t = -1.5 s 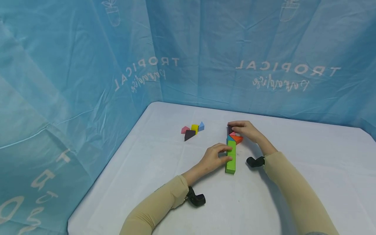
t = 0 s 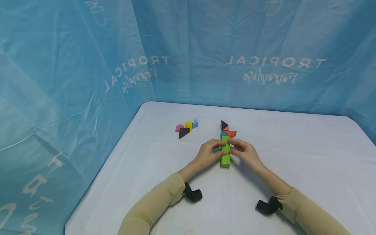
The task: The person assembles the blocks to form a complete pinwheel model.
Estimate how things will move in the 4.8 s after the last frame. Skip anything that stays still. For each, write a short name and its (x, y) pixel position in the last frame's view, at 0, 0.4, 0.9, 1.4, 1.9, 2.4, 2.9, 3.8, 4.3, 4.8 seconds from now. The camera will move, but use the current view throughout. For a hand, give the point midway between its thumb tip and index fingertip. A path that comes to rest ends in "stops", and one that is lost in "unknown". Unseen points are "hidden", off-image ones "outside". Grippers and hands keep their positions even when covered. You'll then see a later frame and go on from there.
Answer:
light blue triangular block: (195, 123) (195, 123) (195, 123) (195, 123) (195, 123) (196, 122) (198, 122) (208, 127) (209, 128) (216, 128)
left hand: (222, 148) (222, 148) (222, 148) (209, 134) (194, 119) (194, 121) (196, 120) (203, 122) (206, 127) (211, 126)

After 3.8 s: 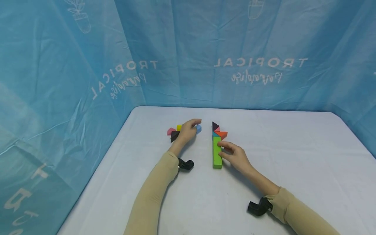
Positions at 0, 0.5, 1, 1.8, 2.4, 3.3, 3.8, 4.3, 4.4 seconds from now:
light blue triangular block: (199, 129) (200, 130) (206, 129) (209, 129) stops
left hand: (194, 124) (197, 129) (202, 128) (203, 128) (204, 127) (189, 121) (173, 129) (173, 134) (173, 134)

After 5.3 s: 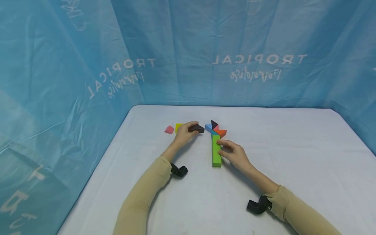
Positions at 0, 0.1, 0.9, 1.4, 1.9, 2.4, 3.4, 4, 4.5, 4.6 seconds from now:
dark brown triangular block: (197, 129) (199, 129) (204, 130) stops
left hand: (194, 127) (197, 127) (201, 127) (202, 127) (202, 126) (184, 118) (166, 128) stops

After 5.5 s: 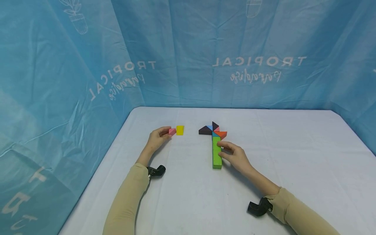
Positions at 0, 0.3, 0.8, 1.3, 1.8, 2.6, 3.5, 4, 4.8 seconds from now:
pink triangular block: (172, 132) (170, 129) (174, 125) (192, 124) (204, 130) (205, 137) (206, 136) (208, 135) (208, 135)
left hand: (168, 132) (166, 130) (170, 126) (187, 125) (199, 130) (199, 136) (200, 134) (202, 133) (199, 129)

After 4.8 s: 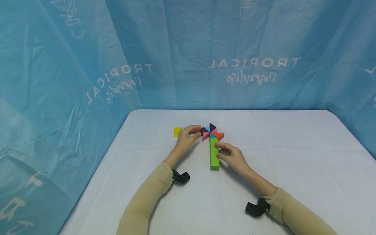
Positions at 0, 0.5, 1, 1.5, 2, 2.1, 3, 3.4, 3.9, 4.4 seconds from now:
yellow triangular block: (177, 132) (177, 132) (177, 132) (180, 132) (175, 130) (173, 130) (171, 128) (188, 128) (206, 135) (206, 140)
left hand: (196, 130) (176, 124) (175, 124) (175, 124) (168, 124) (167, 125) (168, 128) (184, 129) (200, 137) (201, 142)

